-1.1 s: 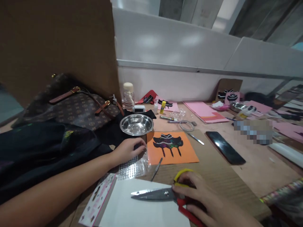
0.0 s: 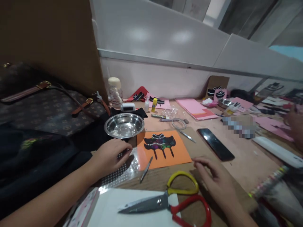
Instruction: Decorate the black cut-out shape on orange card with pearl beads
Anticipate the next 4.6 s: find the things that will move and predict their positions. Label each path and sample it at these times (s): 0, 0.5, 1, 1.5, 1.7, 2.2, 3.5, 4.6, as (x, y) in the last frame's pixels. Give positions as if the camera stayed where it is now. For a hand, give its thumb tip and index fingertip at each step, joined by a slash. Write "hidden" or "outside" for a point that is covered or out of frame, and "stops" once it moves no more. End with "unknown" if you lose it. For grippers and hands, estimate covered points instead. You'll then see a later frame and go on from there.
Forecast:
left hand: (130, 152)/(131, 153) (148, 171)/(148, 168) (174, 162)/(175, 160) (181, 180)/(179, 165) (179, 198)/(171, 171) (170, 190)/(171, 174) (169, 182)/(169, 176) (172, 183)/(169, 172)
right hand: (197, 163)/(193, 162) (195, 175)/(191, 171) (172, 165)/(169, 162) (181, 143)/(178, 146) (178, 143)/(175, 143) (176, 149)/(173, 149) (169, 154)/(166, 155) (166, 148)/(160, 150)

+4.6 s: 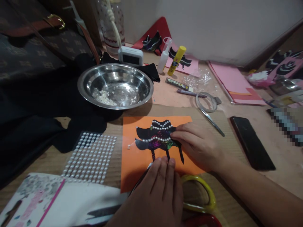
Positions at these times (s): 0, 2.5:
left hand: (181, 199)/(177, 174) (78, 98)/(78, 89)
right hand: (180, 136)/(170, 138) outside

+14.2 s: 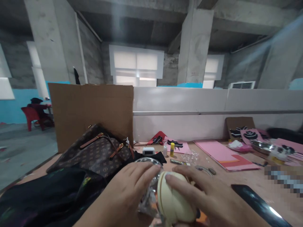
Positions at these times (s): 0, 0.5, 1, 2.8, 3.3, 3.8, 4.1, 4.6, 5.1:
clear water bottle with cream cap: (161, 195) (164, 202) (172, 223) (137, 138) (141, 137) stops
left hand: (140, 201)/(160, 169) (157, 220)/(163, 171) outside/(180, 188) unknown
right hand: (173, 223)/(164, 180) outside/(165, 185) outside/(169, 198) (136, 134)/(137, 130) (155, 159)/(153, 144) outside outside outside outside

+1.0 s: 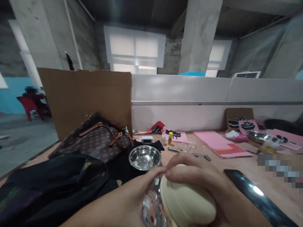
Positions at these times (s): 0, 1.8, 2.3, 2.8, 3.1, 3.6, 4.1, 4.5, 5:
clear water bottle with cream cap: (168, 202) (136, 128) (140, 126) stops
metal tweezers: hidden hidden outside outside outside outside (178, 210) (202, 171) (200, 172)
clear sheet of adhesive pearl beads: hidden (138, 212) (138, 212) (138, 212) (138, 212) (142, 221) (139, 225) (139, 225) (140, 220)
right hand: outside/(166, 180) (135, 124)/(136, 120) (154, 146)/(151, 133) outside outside outside/(158, 226) (181, 209)/(178, 211) (198, 173)/(196, 170) (190, 181)/(187, 183)

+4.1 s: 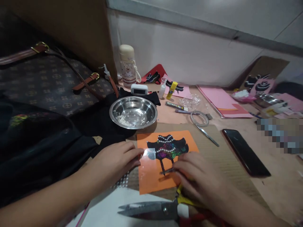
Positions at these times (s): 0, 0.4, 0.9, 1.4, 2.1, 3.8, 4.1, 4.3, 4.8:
scissors with red and yellow handles: (170, 211) (170, 211) (170, 211) (170, 211) (170, 211) (152, 217) stops
metal tweezers: (171, 170) (204, 131) (201, 132) stops
left hand: (140, 160)/(144, 153) (139, 159)/(143, 153) (144, 158)/(143, 152) (143, 160)/(143, 153) (139, 159)/(144, 151) (140, 159)/(142, 157) (137, 159)/(140, 158) (138, 159)/(138, 159) (141, 158)/(140, 157)
right hand: (178, 173)/(172, 173) (201, 134)/(198, 130) (188, 141)/(184, 141) (188, 142)/(183, 144) (192, 147)/(186, 144) (162, 224)/(149, 205) unknown

